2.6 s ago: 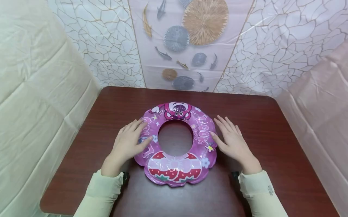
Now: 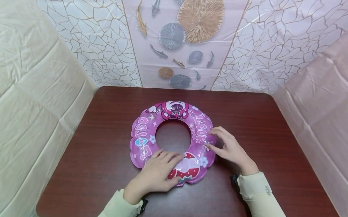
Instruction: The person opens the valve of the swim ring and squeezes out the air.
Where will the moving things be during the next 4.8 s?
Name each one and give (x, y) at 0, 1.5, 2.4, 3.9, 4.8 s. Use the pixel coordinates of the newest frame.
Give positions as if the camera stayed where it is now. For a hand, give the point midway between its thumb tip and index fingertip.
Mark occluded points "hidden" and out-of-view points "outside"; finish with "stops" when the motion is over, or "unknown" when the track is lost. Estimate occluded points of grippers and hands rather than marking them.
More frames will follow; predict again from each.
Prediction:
pink inflatable swim ring: (172, 143) (172, 141) (173, 140) (173, 132) (173, 130)
left hand: (187, 166) (198, 164) (199, 164) (193, 151) (194, 152)
right hand: (210, 141) (205, 146) (205, 147) (204, 138) (203, 138)

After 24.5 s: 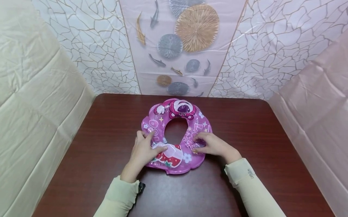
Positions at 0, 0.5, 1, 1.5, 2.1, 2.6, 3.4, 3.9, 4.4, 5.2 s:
left hand: (163, 138) (167, 142) (167, 151) (166, 148) (165, 140) (170, 144) (170, 145) stops
right hand: (196, 146) (196, 146) (195, 145) (197, 149) (198, 152) (198, 148) (198, 147) (199, 151) (198, 154) (197, 154)

